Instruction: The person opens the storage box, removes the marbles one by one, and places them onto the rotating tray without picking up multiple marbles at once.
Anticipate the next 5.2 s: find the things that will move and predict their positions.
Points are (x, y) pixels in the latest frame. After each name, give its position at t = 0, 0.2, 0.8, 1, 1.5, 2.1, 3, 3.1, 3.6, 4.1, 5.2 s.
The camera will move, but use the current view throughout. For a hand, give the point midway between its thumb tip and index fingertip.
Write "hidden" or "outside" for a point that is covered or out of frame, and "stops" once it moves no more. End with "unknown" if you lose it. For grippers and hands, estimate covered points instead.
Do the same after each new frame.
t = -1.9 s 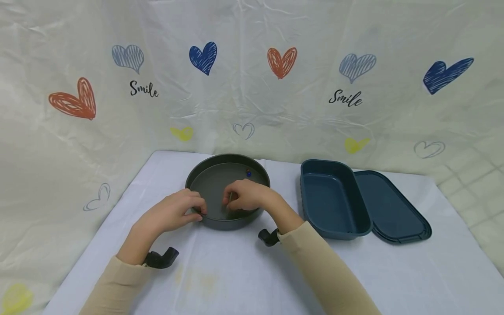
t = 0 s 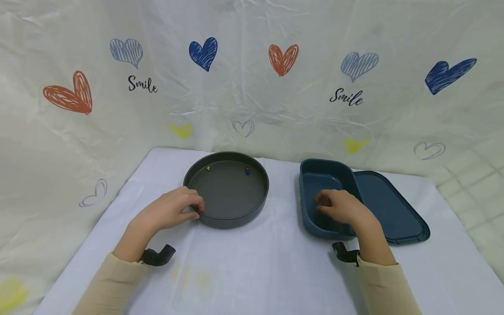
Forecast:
right hand: (323, 208) (325, 214) (329, 219) (330, 221) (330, 223) (332, 225) (335, 228) (334, 228) (333, 226) (331, 226) (319, 204)

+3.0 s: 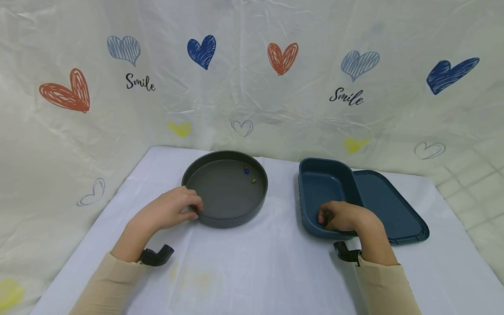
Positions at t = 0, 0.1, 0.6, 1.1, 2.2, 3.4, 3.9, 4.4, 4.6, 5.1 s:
right hand: (333, 228) (333, 228) (332, 227) (330, 226) (318, 204) (258, 202) (240, 205) (237, 212) stops

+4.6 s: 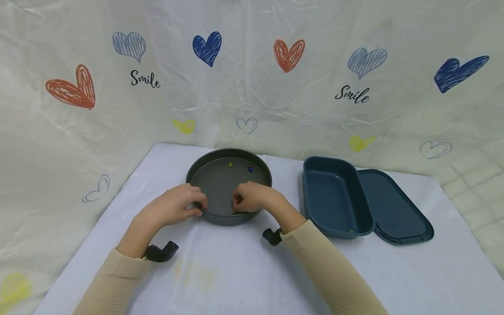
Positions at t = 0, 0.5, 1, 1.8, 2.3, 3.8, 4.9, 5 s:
right hand: (242, 212) (242, 210) (259, 191) (320, 192) (329, 200) (330, 222) stops

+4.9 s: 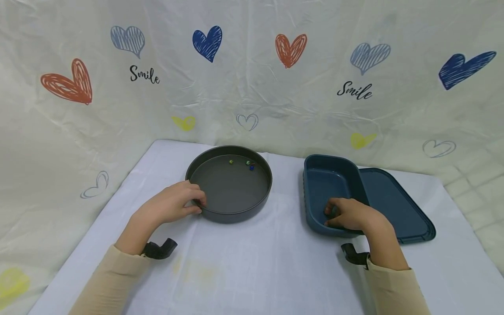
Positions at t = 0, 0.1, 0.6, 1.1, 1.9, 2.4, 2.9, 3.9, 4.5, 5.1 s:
right hand: (333, 222) (333, 222) (331, 223) (328, 219) (326, 199) (314, 195) (280, 190) (232, 198) (231, 205) (233, 208)

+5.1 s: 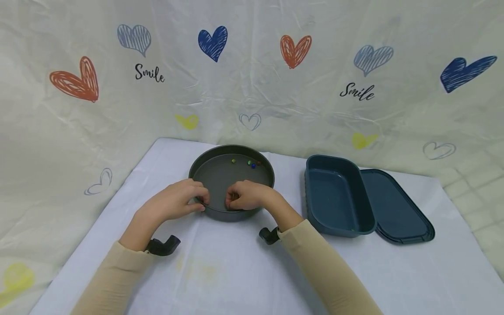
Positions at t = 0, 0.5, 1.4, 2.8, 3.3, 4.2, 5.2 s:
right hand: (236, 207) (255, 188) (331, 196) (331, 216) (331, 219) (330, 225) (327, 214)

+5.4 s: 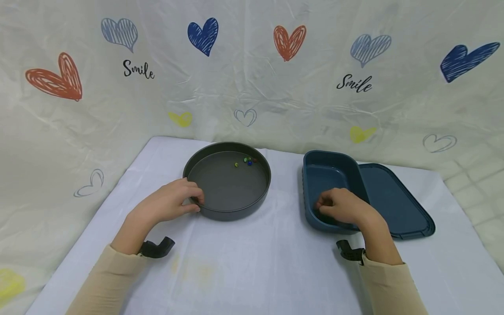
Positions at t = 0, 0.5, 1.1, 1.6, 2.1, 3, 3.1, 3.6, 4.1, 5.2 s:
right hand: (324, 210) (325, 202) (311, 186) (283, 186) (253, 180) (243, 201) (243, 202) (242, 205) (241, 205) (320, 188)

